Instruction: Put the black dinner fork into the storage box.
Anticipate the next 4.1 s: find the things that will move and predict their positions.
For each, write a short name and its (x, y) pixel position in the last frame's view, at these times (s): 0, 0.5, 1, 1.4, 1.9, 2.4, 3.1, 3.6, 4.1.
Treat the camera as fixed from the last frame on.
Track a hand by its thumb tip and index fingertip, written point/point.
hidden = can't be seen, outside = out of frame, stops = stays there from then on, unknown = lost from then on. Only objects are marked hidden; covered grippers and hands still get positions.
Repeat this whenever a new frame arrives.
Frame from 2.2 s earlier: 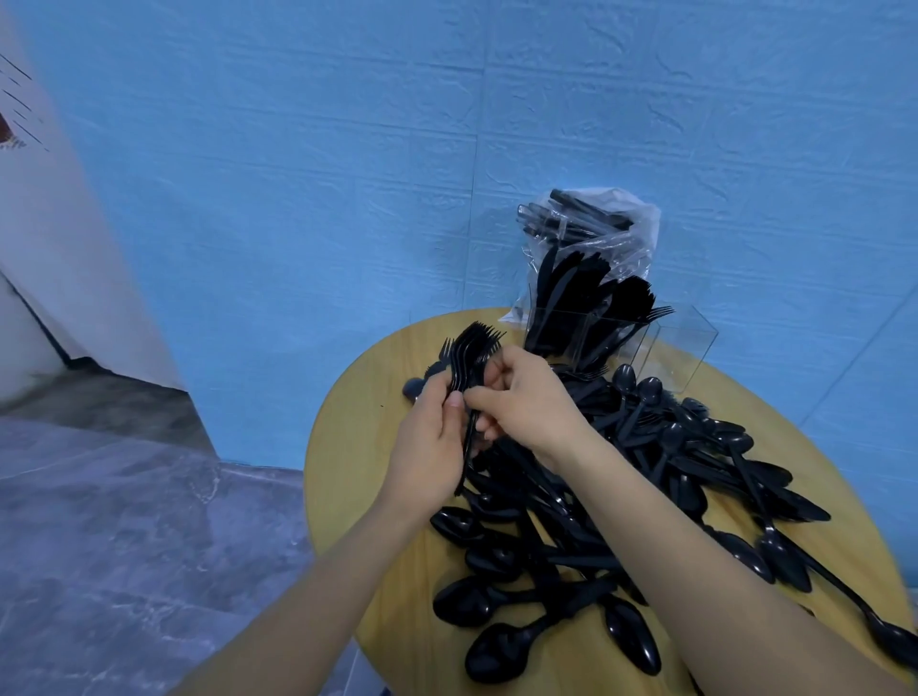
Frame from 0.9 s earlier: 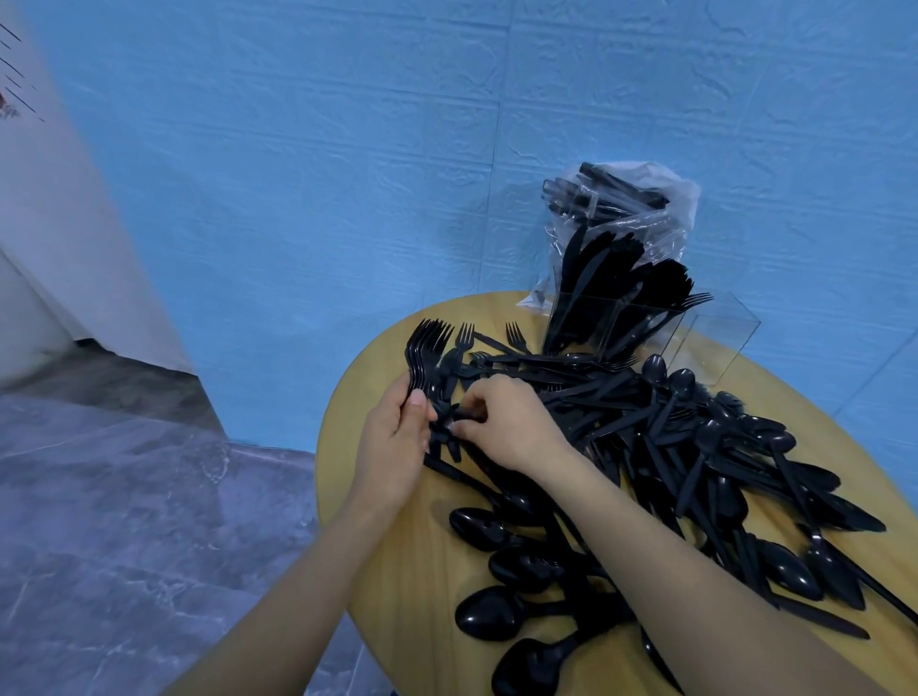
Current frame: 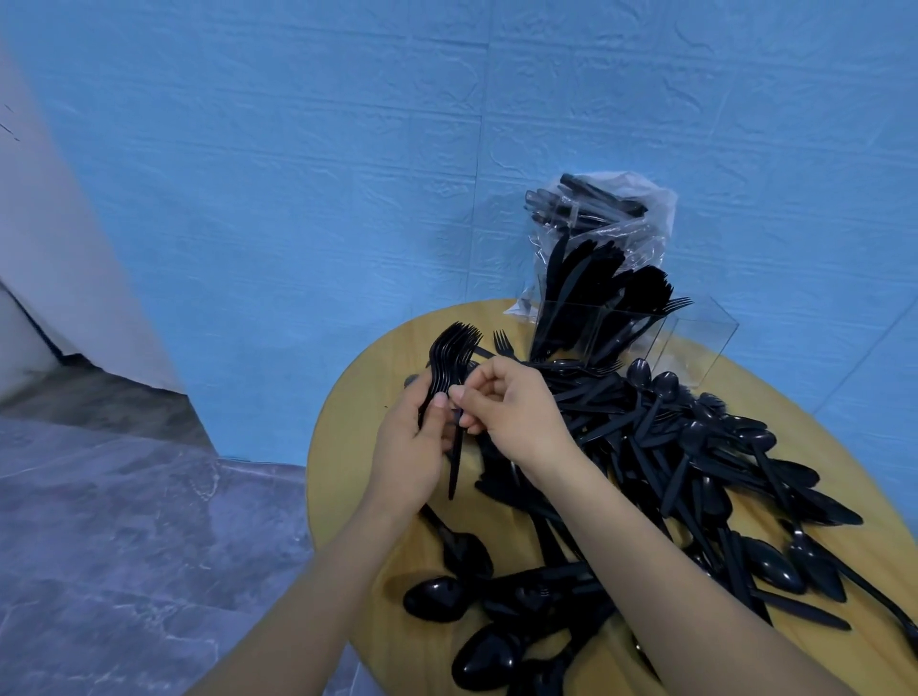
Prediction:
bunch of black plastic forks: (443, 373) (454, 357) (423, 338) (422, 339) (426, 341) (426, 342) (499, 307) (577, 320) (633, 334)
black plastic fork: (459, 405) (469, 374) hidden hidden hidden hidden hidden hidden hidden
black plastic fork: hidden hidden hidden hidden (473, 372) (490, 347) (538, 298) (620, 324) (649, 337)
left hand: (440, 391)/(465, 376) (453, 377)/(477, 361) (422, 347)/(440, 346) (424, 348)/(440, 337) (425, 350)/(439, 339) (426, 351)/(436, 330) (500, 320)/(525, 304) (581, 345)/(605, 328) (643, 362)/(660, 345)
right hand: (451, 387)/(465, 394) (468, 356)/(469, 369) (511, 350)/(506, 356) (499, 359)/(497, 365) (471, 380)/(481, 375) (488, 346)/(484, 360) (516, 311)/(533, 304) (597, 322)/(599, 331) (651, 351)/(620, 371)

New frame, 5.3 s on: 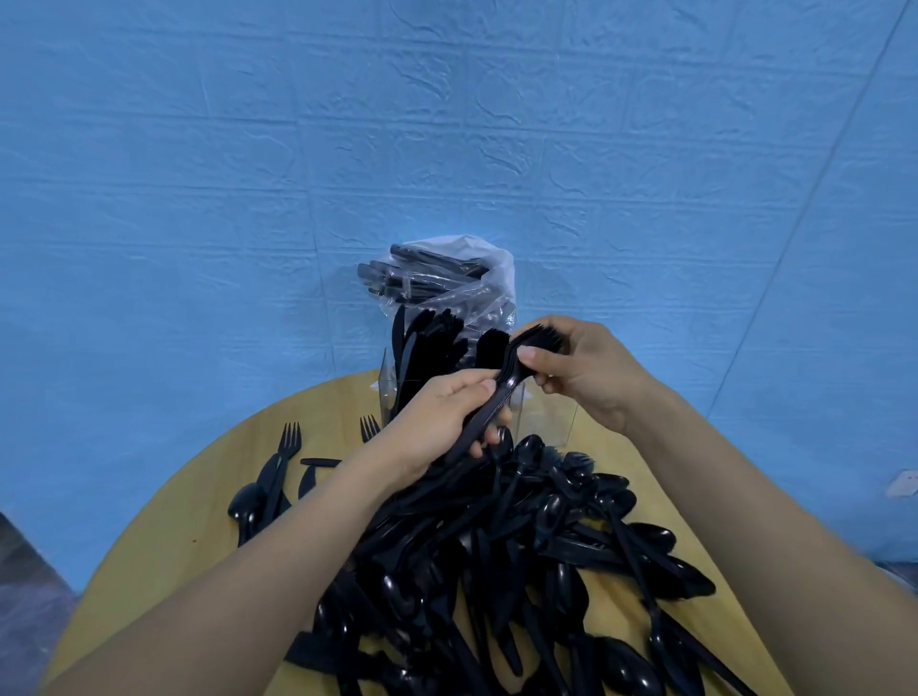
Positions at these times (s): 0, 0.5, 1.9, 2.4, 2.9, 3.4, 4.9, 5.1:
bunch of black plastic forks: (503, 386) (523, 335) hidden hidden hidden hidden hidden hidden
bunch of black plastic forks: hidden hidden hidden hidden (478, 423) (477, 419) (491, 479) (491, 464)
left hand: (490, 379)/(521, 376) (443, 399)/(469, 364) (436, 450)/(442, 445) (446, 447)/(450, 432) (461, 433)/(467, 425) (464, 425)/(474, 418) (480, 482)/(493, 465) (475, 473)/(489, 455)
right hand: (516, 355)/(513, 345) (546, 302)/(547, 296) (606, 492)/(601, 475) (596, 474)/(587, 476) (555, 470)/(559, 456) (566, 470)/(572, 468) (581, 515)/(566, 493) (587, 489)/(576, 487)

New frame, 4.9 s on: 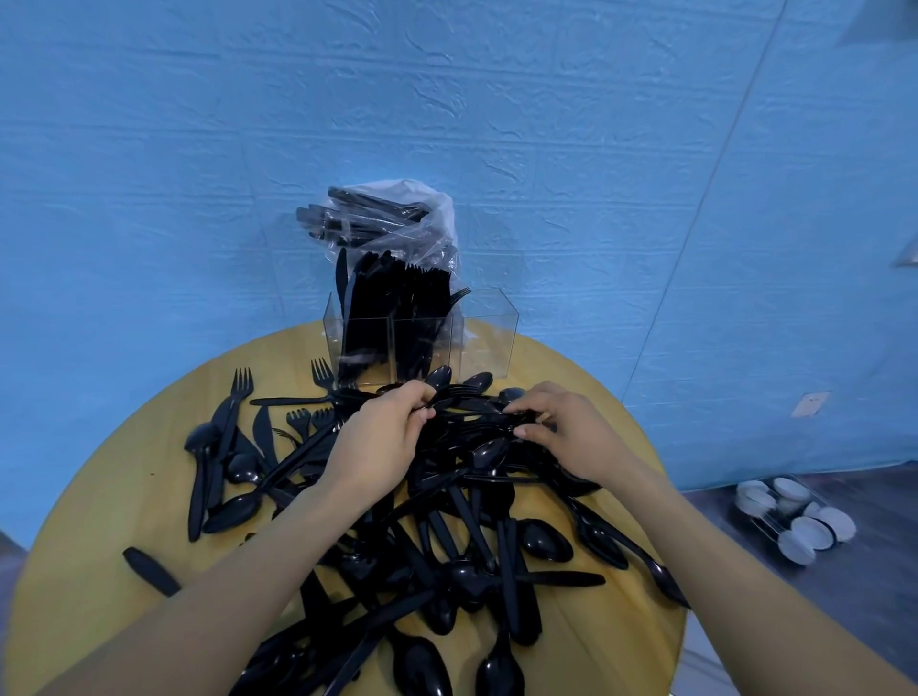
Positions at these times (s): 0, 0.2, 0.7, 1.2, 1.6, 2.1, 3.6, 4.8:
bunch of black plastic forks: (430, 400) (429, 386) (445, 363) (457, 385) (449, 381) (437, 440) (256, 409) (256, 400)
black plastic fork: (502, 419) (501, 404) (491, 385) (475, 386) hidden hidden hidden hidden
left hand: (420, 404)/(433, 389) (414, 394)/(428, 380) (442, 374)/(456, 340) (446, 402)/(457, 381) (445, 397)/(454, 418) (438, 421)/(478, 435) (245, 431)/(251, 396) (246, 421)/(252, 385)
right hand: (512, 429)/(500, 412) (514, 403)/(506, 402) (513, 369)/(514, 370) (484, 369)/(478, 374) (480, 343)/(472, 360) (449, 389)/(449, 391) (317, 421)/(335, 404) (364, 348)/(370, 338)

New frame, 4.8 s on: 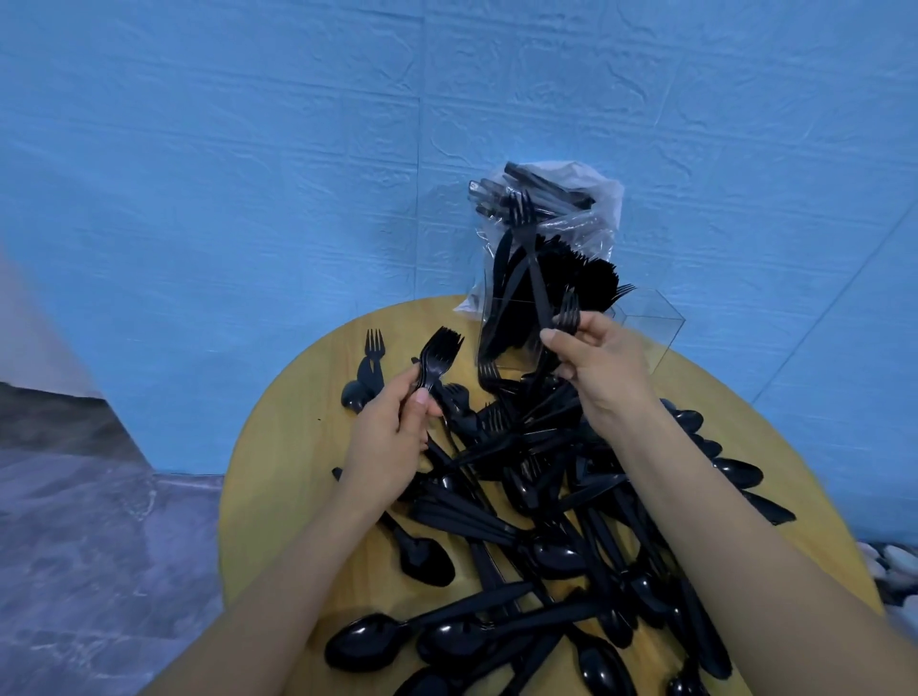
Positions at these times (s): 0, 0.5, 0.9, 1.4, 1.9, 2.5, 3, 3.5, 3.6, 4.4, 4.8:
bunch of black plastic forks: (430, 367) (466, 296) (494, 292) (532, 324) (526, 325) (628, 294) (626, 277) (592, 299) (588, 302) hidden hidden
black plastic fork: (377, 369) (377, 369) (377, 369) (377, 369) (377, 369) (377, 369) (377, 369) (377, 369) (377, 369) (378, 362) (389, 341)
black plastic fork: (534, 263) (500, 289) (509, 309) hidden hidden hidden hidden hidden hidden hidden hidden
black plastic fork: (556, 339) (544, 363) (547, 386) (559, 322) hidden hidden hidden hidden hidden hidden hidden
left hand: (422, 387)/(425, 352) (467, 305)/(491, 311) (494, 297)/(514, 292) (528, 336)/(543, 325) (520, 342)/(534, 323) (570, 303)/(583, 290) (554, 329)/(583, 291) (552, 337)/(581, 292) (545, 341)/(566, 300) (391, 366)/(371, 353) (389, 345)/(382, 335)
right hand: (542, 333)/(555, 324) (520, 366)/(535, 357) (521, 386)/(536, 377) (546, 305)/(543, 326) (528, 319)/(534, 344) (638, 267)/(645, 267) (633, 249)/(647, 239) (607, 288)/(607, 276) (605, 293)/(609, 272) (448, 395)/(460, 378) (494, 374)/(501, 380)

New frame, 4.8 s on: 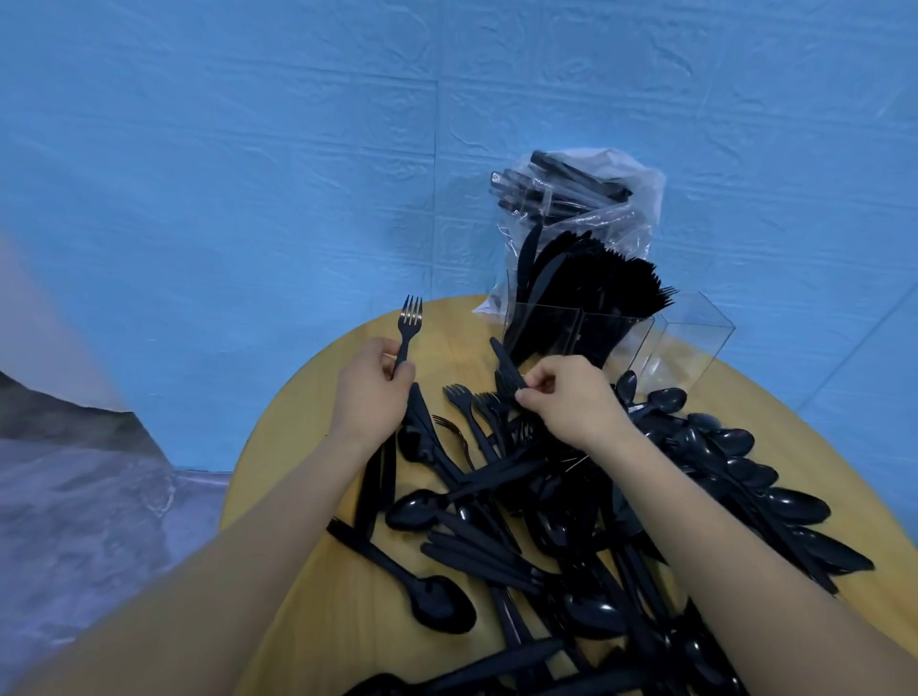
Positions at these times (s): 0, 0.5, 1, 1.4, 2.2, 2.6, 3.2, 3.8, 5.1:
bunch of black plastic forks: hidden hidden hidden hidden (476, 364) (417, 383) (422, 378) (436, 379) (427, 378)
black plastic fork: (403, 349) (416, 357) (416, 371) (424, 365) hidden hidden hidden hidden hidden
black plastic fork: (472, 419) (472, 419) (483, 395) (495, 359) (485, 347) hidden hidden hidden hidden
black plastic fork: hidden hidden hidden hidden hidden hidden (504, 371) (441, 376) hidden
left hand: (404, 354)/(396, 342) (416, 367)/(414, 358) (412, 387)/(413, 384) (418, 376)/(431, 369) (454, 383)/(487, 367) (403, 409)/(435, 407) (413, 404)/(441, 392) (423, 410)/(449, 398) (419, 404)/(441, 405)
right hand: (518, 387)/(526, 394) (483, 415)/(501, 398) (486, 406)/(493, 408) (500, 372)/(497, 366) (481, 330)/(489, 309) (463, 374)/(467, 360) (511, 343)/(504, 347) (441, 363)/(454, 368) (492, 359)/(497, 372)

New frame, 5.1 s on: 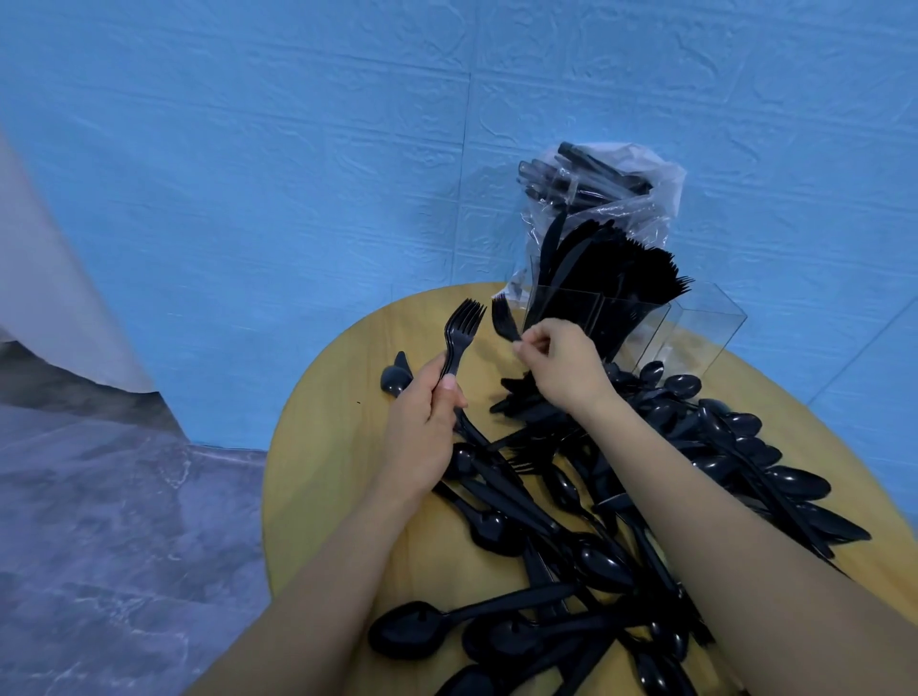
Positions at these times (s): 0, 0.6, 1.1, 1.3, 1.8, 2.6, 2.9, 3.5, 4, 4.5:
black plastic fork: (515, 337) (471, 365) hidden hidden hidden hidden hidden hidden hidden hidden
black plastic fork: hidden hidden hidden hidden hidden hidden (541, 402) (511, 396) (502, 409) (500, 411)
left hand: (447, 374)/(466, 377) (455, 375)/(471, 351) (455, 376)/(474, 360) (457, 377)/(470, 346) stops
right hand: (515, 337)/(519, 350) (463, 363)/(469, 377) (455, 361)/(464, 372) (540, 379)/(528, 371) (591, 417)/(582, 407) (541, 402)/(543, 401) (520, 404)/(541, 378) (489, 414)/(488, 382) (482, 427)/(467, 400) (489, 427)/(493, 406)

